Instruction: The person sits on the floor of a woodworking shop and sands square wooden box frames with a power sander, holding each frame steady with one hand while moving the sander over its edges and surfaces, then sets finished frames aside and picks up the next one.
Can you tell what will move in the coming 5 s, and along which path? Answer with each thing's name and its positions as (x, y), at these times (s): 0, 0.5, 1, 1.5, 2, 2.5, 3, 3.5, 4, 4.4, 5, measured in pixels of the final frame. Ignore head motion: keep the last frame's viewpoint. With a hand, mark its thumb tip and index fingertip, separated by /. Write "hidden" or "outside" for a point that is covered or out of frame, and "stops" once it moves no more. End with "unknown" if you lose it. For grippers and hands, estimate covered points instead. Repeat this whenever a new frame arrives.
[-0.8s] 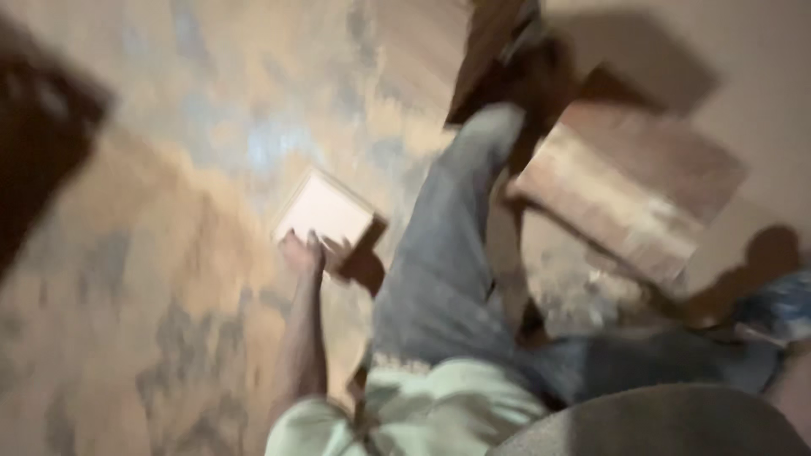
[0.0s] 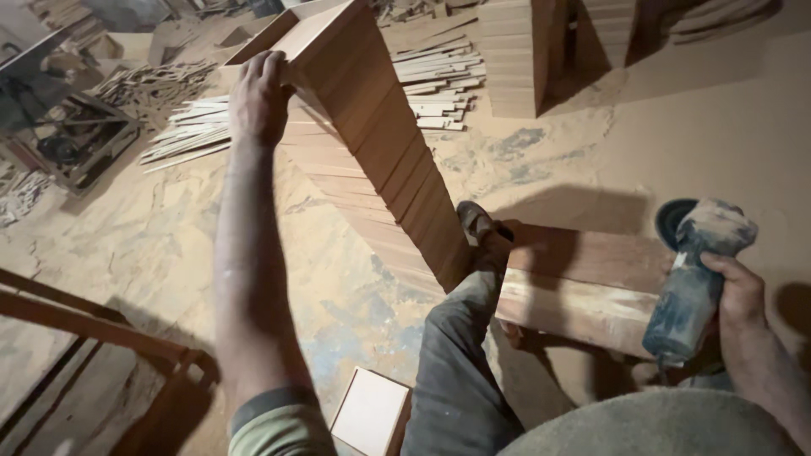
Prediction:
blue power sander: (694, 272) (709, 279) (736, 305) (781, 346) (764, 347) (679, 321) (604, 315) (665, 319) (765, 321) (736, 306) (626, 272)
square wooden box frame: (298, 30) (273, 30) (589, 269) (608, 293) (614, 302) (615, 299) (663, 284) (612, 299) (620, 293) (583, 289) (581, 285)
left hand: (291, 88)/(280, 57) (272, 73)/(261, 52) (534, 271)/(532, 258) (555, 306)/(545, 297) (550, 317)/(547, 296) (557, 316)/(554, 290) (559, 318)/(559, 291) (562, 308)/(556, 294) (558, 311)/(552, 287) (546, 296)/(531, 291) (547, 300)/(535, 285)
right hand: (709, 258)/(677, 254) (735, 260)/(710, 254) unknown

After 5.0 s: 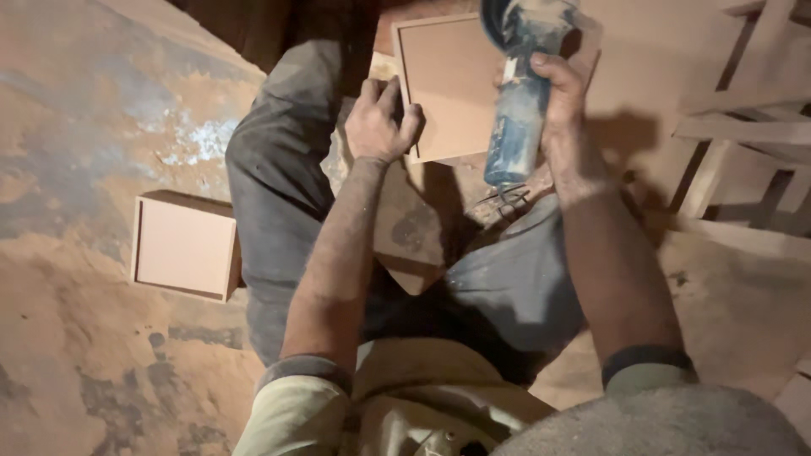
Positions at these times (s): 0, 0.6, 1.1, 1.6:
blue power sander: (526, 79) (462, 78) (534, 78) (541, 70)
right hand: (536, 62)/(506, 62) (460, 72)/(446, 62) (541, 61)/(518, 62) (555, 52)/(529, 51)

